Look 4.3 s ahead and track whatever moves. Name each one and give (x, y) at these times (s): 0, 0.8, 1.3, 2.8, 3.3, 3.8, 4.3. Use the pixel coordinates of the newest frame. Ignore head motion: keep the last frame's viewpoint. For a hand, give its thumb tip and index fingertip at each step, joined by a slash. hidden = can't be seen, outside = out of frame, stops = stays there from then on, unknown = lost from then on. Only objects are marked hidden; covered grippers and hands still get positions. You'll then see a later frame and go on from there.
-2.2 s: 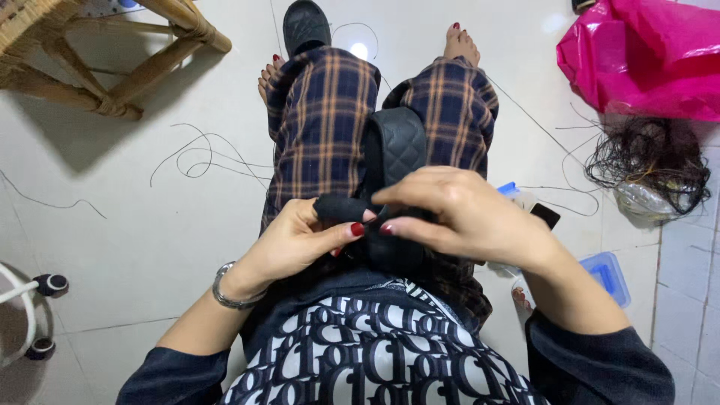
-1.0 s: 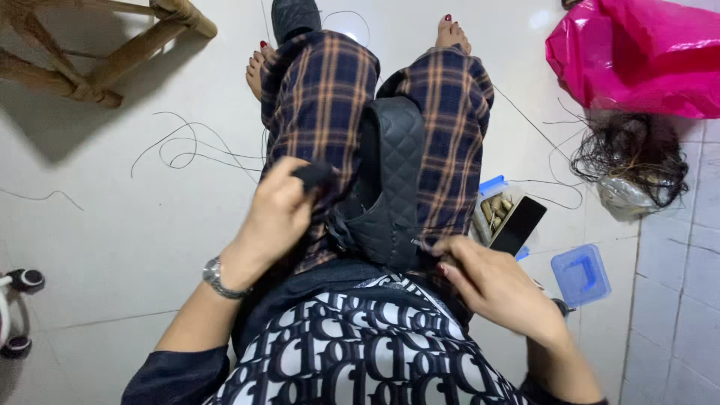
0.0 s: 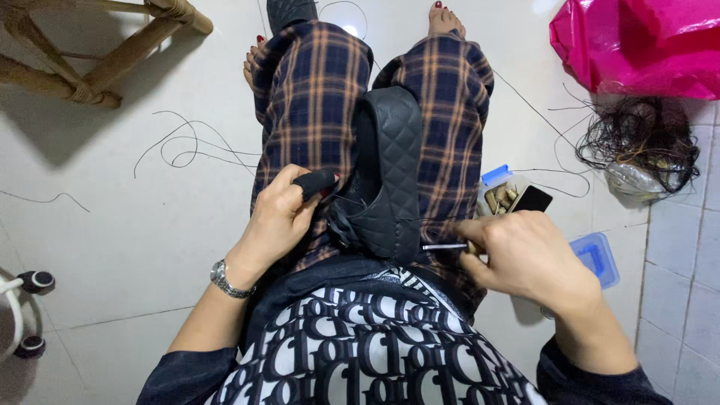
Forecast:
wooden-handled sewing awl: (467, 246) hidden hidden (430, 220) (441, 224) (440, 228) (424, 219)
black sewing thread: (425, 231) (544, 248) hidden hidden hidden hidden hidden
left hand: (318, 198)/(314, 206) (162, 181)/(149, 160) (298, 239)/(274, 249) (264, 197)/(245, 176) (311, 248)/(286, 257) (324, 145)/(333, 184) (294, 187)/(286, 182)
right hand: (467, 261)/(467, 246) (718, 214)/outside (492, 198)/(487, 190) (433, 238)/(403, 212) (419, 240)/(420, 208) (405, 227)/(414, 235) (428, 239)/(401, 213)

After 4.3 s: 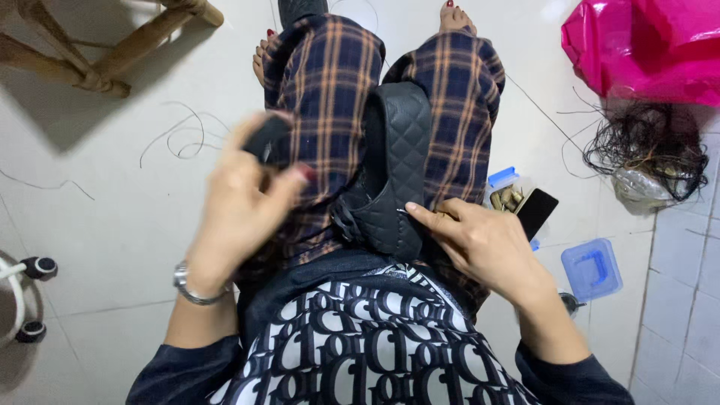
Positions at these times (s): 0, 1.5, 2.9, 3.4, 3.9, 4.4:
wooden-handled sewing awl: (433, 215) hidden (423, 226) (432, 229) (422, 225) (413, 223)
left hand: (304, 178)/(296, 173) (367, 234)/(379, 220) (326, 193)/(293, 199) (306, 208)/(282, 213) (369, 224)/(375, 207) (370, 213)/(359, 216)
right hand: (436, 235)/(411, 208) (376, 227)/(391, 226) (422, 215)/(417, 193) (427, 201)/(422, 181) (387, 223)/(386, 222) (411, 246)/(407, 220)

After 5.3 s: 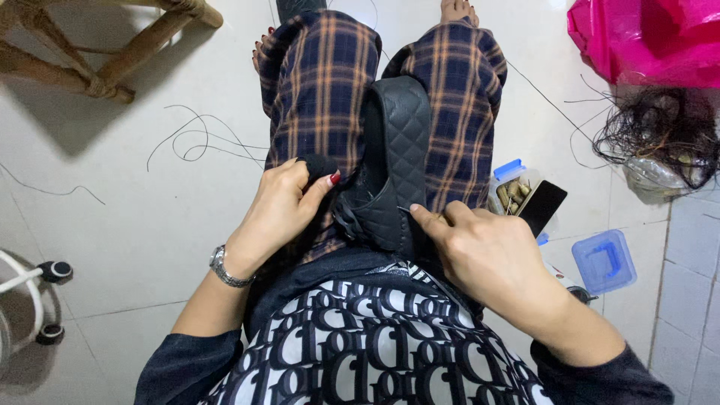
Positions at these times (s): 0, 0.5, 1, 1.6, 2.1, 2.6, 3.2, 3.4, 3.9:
wooden-handled sewing awl: (425, 217) (407, 212) (483, 242) (472, 245) hidden hidden (456, 217) (450, 213) (437, 207)
black sewing thread: hidden hidden (437, 219) (428, 220) hidden hidden (413, 210) (405, 211) hidden
left hand: (330, 183)/(309, 197) (356, 195)/(342, 198) (312, 165)/(320, 149) (332, 178)/(339, 165) (291, 179)/(299, 165) (307, 205)/(302, 200) (333, 204)/(308, 199) (317, 248)/(285, 261) (266, 176)/(240, 188)
right hand: (443, 244)/(417, 211) (414, 240)/(406, 214) (467, 258)/(462, 239) (448, 254)/(460, 256) (521, 188)/(530, 177) (654, 244)/(627, 223) (434, 220)/(438, 219) (416, 215)/(424, 220) (444, 224)/(415, 202)

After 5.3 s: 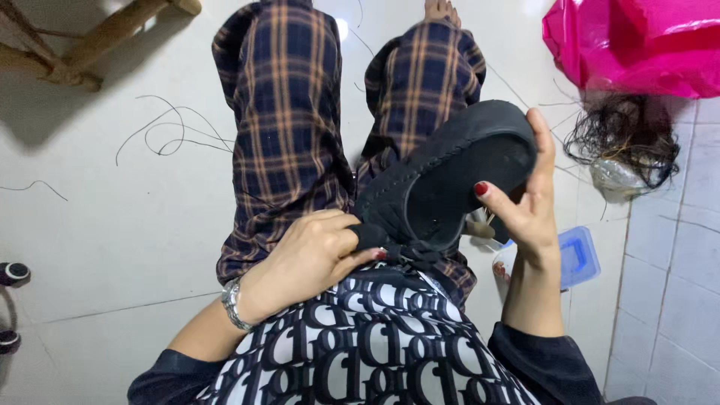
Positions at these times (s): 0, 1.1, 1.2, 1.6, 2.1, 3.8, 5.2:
black quilted slipper: (448, 182) (379, 165) (380, 170) (377, 153) (384, 160) (377, 158) (377, 158)
wooden-handled sewing awl: hidden (442, 226) (442, 226) (419, 214) (399, 202) hidden (445, 191)
left hand: (382, 258)/(340, 264) (336, 185)/(338, 173) (339, 188)/(343, 175) (322, 175)/(321, 172) (348, 195)/(329, 198) (208, 148)/(202, 135) (273, 241)/(255, 267)
right hand: (482, 190)/(535, 119) (383, 154)/(400, 86) (380, 185)/(376, 128) (399, 212)/(400, 200) (401, 225)/(404, 211) (660, 172)/(655, 167) (420, 192)/(420, 186)

